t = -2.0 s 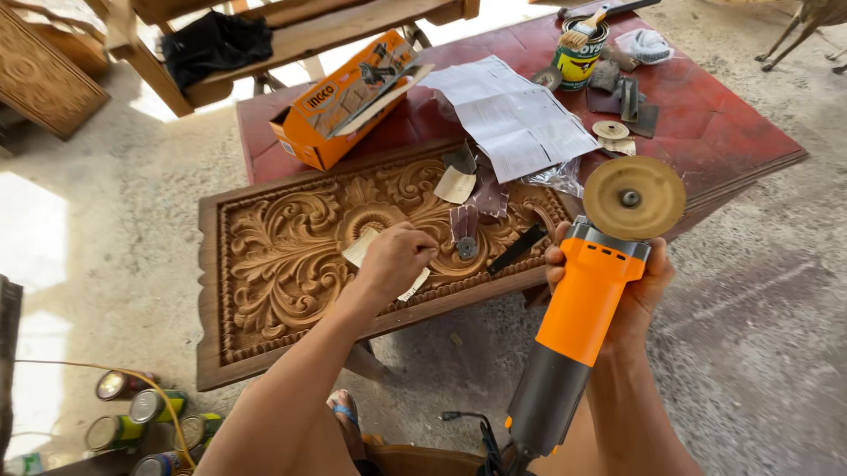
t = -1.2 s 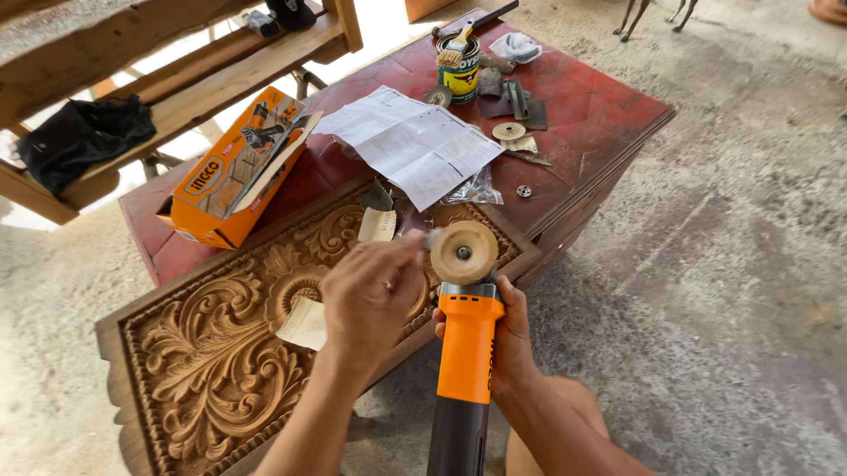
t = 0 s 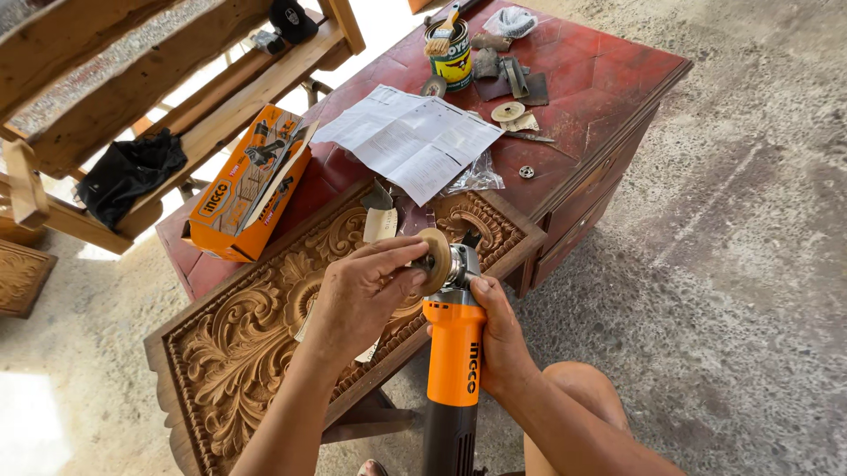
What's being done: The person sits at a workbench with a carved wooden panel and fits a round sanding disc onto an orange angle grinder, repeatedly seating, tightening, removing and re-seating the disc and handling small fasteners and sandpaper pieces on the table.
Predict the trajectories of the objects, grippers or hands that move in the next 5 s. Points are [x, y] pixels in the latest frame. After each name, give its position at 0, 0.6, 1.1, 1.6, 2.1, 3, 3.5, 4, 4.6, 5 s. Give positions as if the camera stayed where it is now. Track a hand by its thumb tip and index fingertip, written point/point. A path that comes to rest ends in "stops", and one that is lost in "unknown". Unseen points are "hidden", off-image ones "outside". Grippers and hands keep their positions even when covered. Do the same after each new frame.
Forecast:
orange angle grinder: [453, 377] [463, 376] [467, 377] [466, 372] [463, 373] [466, 373] [472, 375] [476, 382] [471, 385] [461, 391]
round tan sanding disc: [430, 260] [446, 258] [446, 257] [435, 257] [436, 263] [430, 262] [438, 267] [441, 298] [443, 292] [430, 286]
wide silver flange nut: [422, 262] [447, 258] [447, 253] [434, 255] hidden hidden [437, 267] [440, 281] [446, 306] [429, 289]
left hand: [420, 277]/[425, 245] [446, 280]/[454, 233] [438, 262]/[430, 232] [411, 261]/[397, 243] [458, 260]/[472, 253] [425, 271]/[443, 246] [384, 259]/[385, 216] [430, 289]/[457, 284] [432, 312]/[451, 285] [411, 287]/[380, 297]
right hand: [478, 279]/[459, 284] [494, 278]/[471, 284] [497, 278]/[473, 279] [490, 278]/[476, 271] [483, 282]/[473, 272] [482, 287]/[475, 270] [494, 289]/[475, 273] [493, 295]/[473, 285] [494, 295]/[465, 281] [486, 291]/[444, 286]

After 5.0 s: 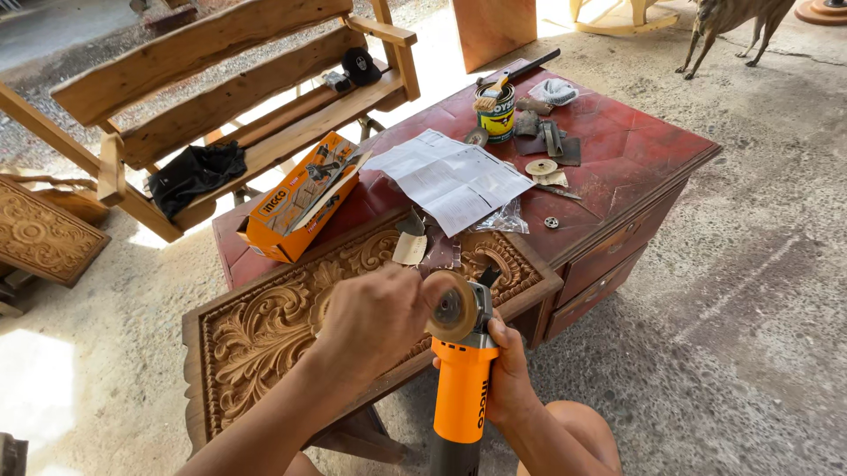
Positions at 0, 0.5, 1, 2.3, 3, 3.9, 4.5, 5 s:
orange angle grinder: [462, 407] [436, 359] [363, 336] [372, 346] [370, 346] [369, 346] [362, 346] [361, 340]
round tan sanding disc: [449, 305] [438, 267] [346, 270] [351, 276] [352, 276] [351, 272] [330, 256] [435, 289]
wide silver flange nut: [447, 307] [446, 262] [362, 266] [362, 270] [361, 271] [361, 264] [431, 314] [424, 312]
left hand: [432, 302]/[404, 308] [434, 405]/[402, 331] [363, 364]/[337, 321] [354, 282]/[351, 272] [354, 280]/[362, 276] [348, 280]/[360, 277] [320, 266]/[328, 256] [373, 311]/[353, 299]
right hand: [498, 319]/[461, 309] [482, 289]/[453, 289] [366, 266]/[374, 261] [361, 283]/[359, 276] [361, 285]/[357, 277] [355, 281]/[362, 260] [426, 311]/[429, 308] [435, 281]/[439, 280]

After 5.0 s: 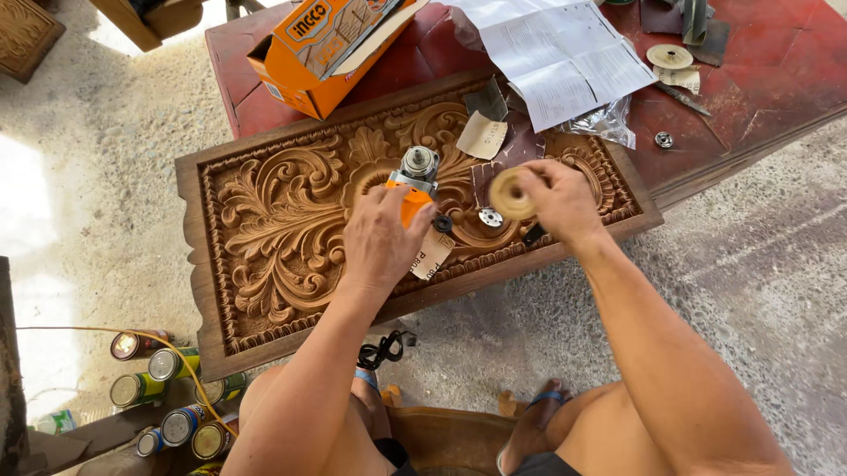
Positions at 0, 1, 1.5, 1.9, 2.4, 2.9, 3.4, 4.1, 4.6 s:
orange angle grinder: [400, 231] [482, 282] [476, 315] [477, 321] [467, 320] [432, 294] [379, 286] [387, 285] [407, 269]
round tan sanding disc: [515, 193] [532, 199] stops
long flat metal carving knife: [683, 99] [683, 99] [683, 99] [683, 99] [683, 99] [683, 99] [684, 98] [722, 99] [539, 161]
left hand: [434, 207]/[407, 185] [495, 271]/[456, 194] [468, 242]/[457, 180] [470, 260]/[459, 191] [434, 225]/[447, 179] [483, 301]/[444, 237] [399, 285]/[365, 228] [417, 273]/[356, 214] [431, 253]/[384, 193]
right hand: [514, 181]/[513, 179] [508, 207]/[505, 163] [497, 225]/[487, 195] [505, 232]/[493, 198] [477, 237]/[485, 197] [475, 240]/[476, 206] [675, 103]/[698, 78] [719, 121]/[721, 112] [545, 212]/[534, 212]

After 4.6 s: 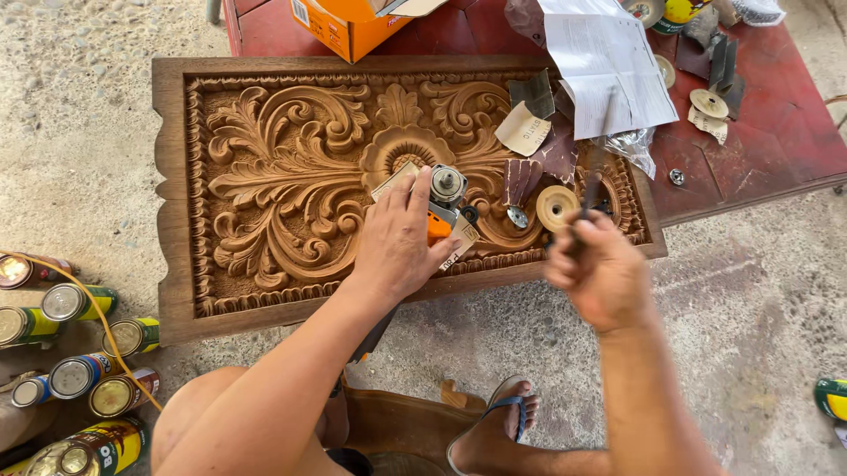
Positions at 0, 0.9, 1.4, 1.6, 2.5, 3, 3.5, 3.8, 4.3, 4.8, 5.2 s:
orange angle grinder: [413, 251] [422, 254] [422, 257] [417, 255] [412, 254] [410, 253] [411, 256] [410, 255] [405, 258] [483, 293] [552, 324]
long flat metal carving knife: [593, 172] [543, 229] [568, 222] [525, 205] [568, 189] [557, 211] [553, 201] [565, 225] [670, 131] stops
left hand: [455, 242]/[423, 166] [453, 247]/[432, 169] [453, 248]/[432, 171] [452, 247]/[425, 170] [452, 247]/[422, 169] [449, 248]/[423, 170] [449, 245]/[422, 168] [451, 242]/[420, 165] [450, 245]/[396, 164] [524, 302]/[500, 196] [573, 305]/[581, 216]
right hand: [587, 226]/[574, 223] [511, 219]/[505, 203] [501, 206]/[497, 203] [505, 204]/[499, 189] [564, 165]/[579, 169] [517, 189]/[512, 187] [509, 180]/[510, 180] [560, 214]/[553, 211] [740, 137]/[719, 151] [525, 269]/[529, 212] [582, 287]/[611, 236]

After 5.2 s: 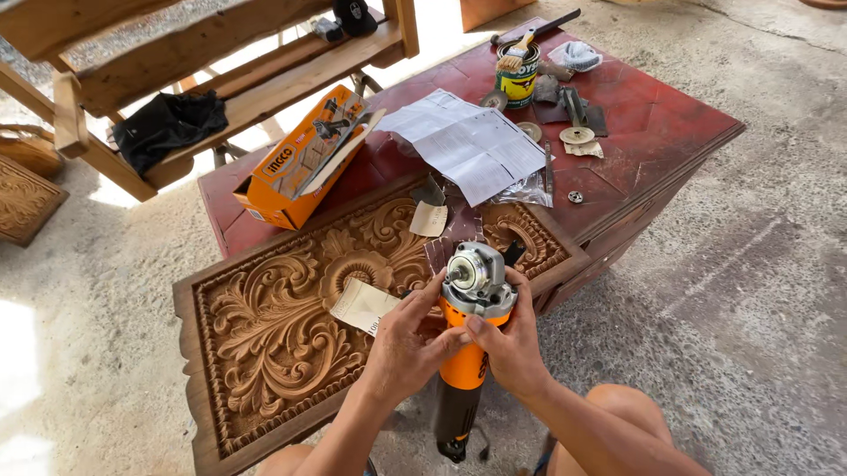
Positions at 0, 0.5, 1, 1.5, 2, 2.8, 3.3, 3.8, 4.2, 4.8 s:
orange angle grinder: [466, 354] [472, 354] [465, 356] [459, 361] [455, 362] [463, 365] [458, 367] [363, 336] [354, 332] [348, 328]
left hand: [465, 333]/[443, 268] [458, 350]/[445, 287] [453, 360]/[452, 321] [419, 310]/[419, 286] [415, 302]/[418, 287] [412, 308]/[407, 305] [468, 398]/[422, 304] [373, 361]/[346, 311] [361, 364]/[338, 324] [343, 312]/[319, 300]
right hand: [473, 317]/[492, 271] [459, 318]/[487, 279] [452, 321]/[480, 283] [443, 338]/[472, 292] [438, 343]/[466, 296] [431, 356]/[459, 302] [457, 325]/[469, 290] [551, 231]/[537, 231] [605, 174]/[602, 182] [568, 191]/[570, 186]

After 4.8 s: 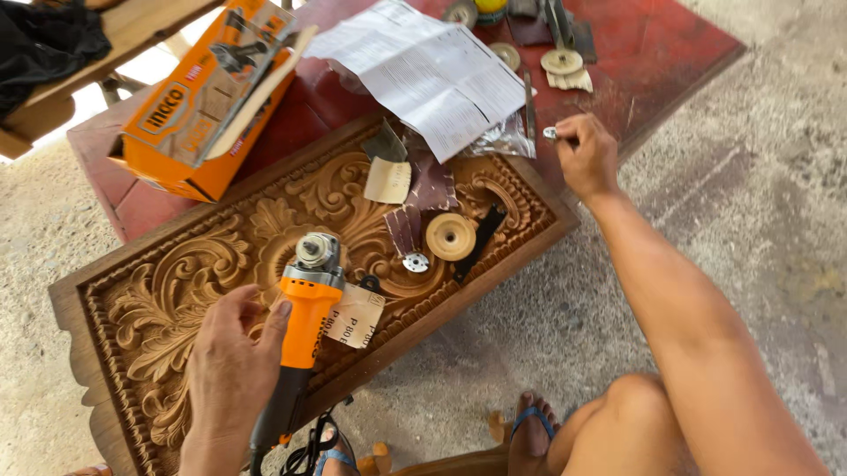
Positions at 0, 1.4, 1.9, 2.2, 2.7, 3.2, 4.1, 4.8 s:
small metal lock nut: [551, 132] [306, 240] [314, 235] [309, 231] [307, 220] [313, 228] [259, 291] hidden
small black washer: [369, 283] [369, 283] [369, 283] [369, 283] [369, 283] [369, 283] [369, 283] [358, 246]
left hand: [283, 309]/[250, 293] [227, 252]/[231, 260] [232, 256]/[234, 262] [248, 260]/[250, 267] [260, 255]/[261, 262] [266, 248]/[265, 256] [270, 292]/[260, 274] [309, 282]/[294, 267]
right hand: [554, 132]/[558, 126] [317, 251]/[308, 223] [319, 242]/[309, 220] [309, 246]/[309, 208] [311, 221]/[298, 209] [326, 232]/[310, 220] [408, 270]/[407, 259] [370, 244]/[368, 238]

